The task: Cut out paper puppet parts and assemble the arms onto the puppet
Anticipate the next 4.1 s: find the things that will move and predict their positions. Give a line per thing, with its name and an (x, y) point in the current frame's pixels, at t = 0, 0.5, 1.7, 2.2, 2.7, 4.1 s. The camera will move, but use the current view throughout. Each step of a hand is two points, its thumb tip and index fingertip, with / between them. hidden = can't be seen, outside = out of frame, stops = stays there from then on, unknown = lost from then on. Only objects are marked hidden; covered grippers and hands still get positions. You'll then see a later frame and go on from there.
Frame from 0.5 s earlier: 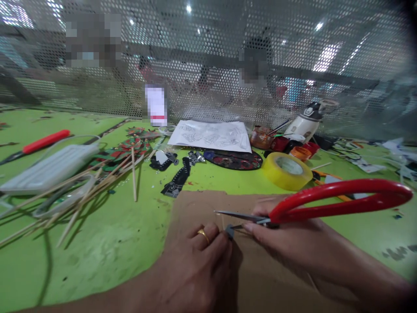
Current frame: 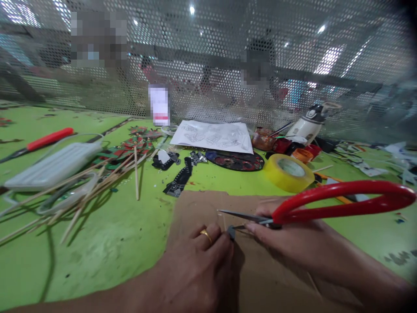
scissors with red and yellow handles: (285, 217) (273, 207) (293, 209) (292, 223) (293, 220) (281, 214)
left hand: (235, 278)/(238, 259) (236, 281)/(239, 262) (242, 279)/(243, 267) (235, 273)/(239, 269) unknown
right hand: (250, 221)/(257, 232) (246, 215)/(255, 229) (257, 215)/(264, 222) (257, 228)/(268, 240) (259, 227)/(270, 240) (251, 223)/(263, 233)

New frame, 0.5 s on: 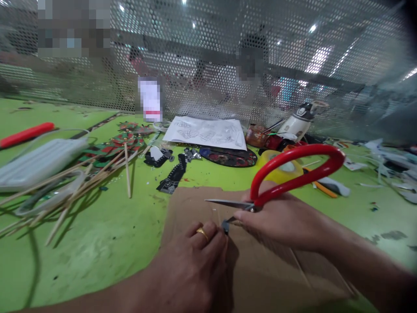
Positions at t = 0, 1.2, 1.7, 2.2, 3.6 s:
scissors with red and yellow handles: (264, 201) (283, 201) (282, 215) (283, 212) (271, 206)
right hand: (239, 209)/(248, 222) (250, 208)/(256, 215) (249, 221)/(259, 231) (252, 220)/(261, 231) (243, 217)/(255, 225)

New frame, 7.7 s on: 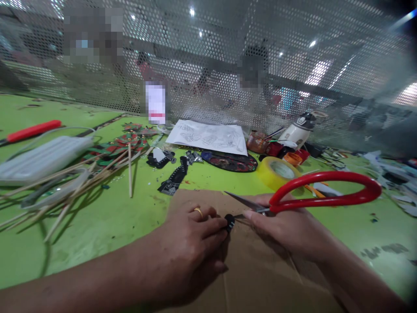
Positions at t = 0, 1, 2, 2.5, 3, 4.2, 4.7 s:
scissors with red and yellow handles: (280, 207) (280, 207) (277, 205) (271, 203) (266, 213) (279, 212) (278, 212)
black paper puppet arm piece: (229, 223) (229, 222) (230, 222) (229, 223) (230, 222) (234, 233) (236, 234)
left hand: (227, 263)/(232, 252) (227, 261)/(234, 250) (226, 261)/(234, 252) (226, 261)/(234, 252) (228, 265)/(232, 254) (243, 289)/(233, 262) (241, 295)/(238, 265)

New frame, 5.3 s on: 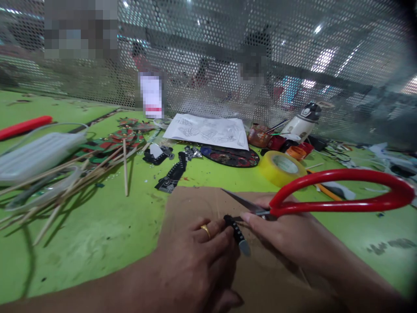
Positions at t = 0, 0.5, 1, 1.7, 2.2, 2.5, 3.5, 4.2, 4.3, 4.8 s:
scissors with red and yellow handles: (280, 210) (270, 206) (303, 205) (278, 193) (273, 195) (275, 195) (282, 196) (274, 181) (271, 180) (267, 185)
black paper puppet arm piece: (237, 233) (236, 233) (237, 236) (181, 179) (158, 155) (159, 156) (162, 158) stops
black paper puppet arm piece: (180, 163) (180, 163) (180, 163) (180, 163) (180, 163) (178, 162) (225, 217) (220, 218) (220, 218) (221, 214)
left hand: (245, 302)/(241, 258) (247, 312)/(242, 263) (251, 306)/(238, 267) (226, 242)/(224, 226) (166, 146)/(164, 146) (176, 153)/(166, 157) (219, 229)/(226, 228) (224, 244)/(229, 241) (223, 244)/(229, 238) (222, 243)/(228, 233)
right hand: (246, 212)/(247, 221) (240, 211)/(239, 223) (257, 208)/(260, 220) (254, 194)/(257, 206) (252, 195)/(250, 206) unknown

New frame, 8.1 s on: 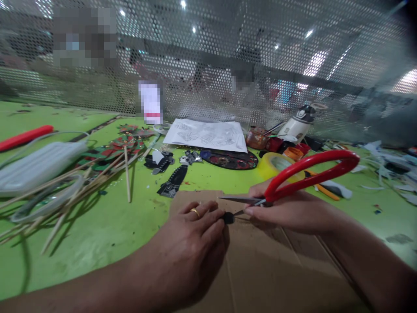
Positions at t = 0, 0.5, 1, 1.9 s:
left hand: (227, 242)/(233, 236) (228, 242)/(234, 236) (236, 270)/(245, 248) (240, 288)/(241, 242)
right hand: (249, 209)/(253, 217) (250, 211)/(254, 219) (245, 209)/(241, 214) (248, 210)/(250, 217)

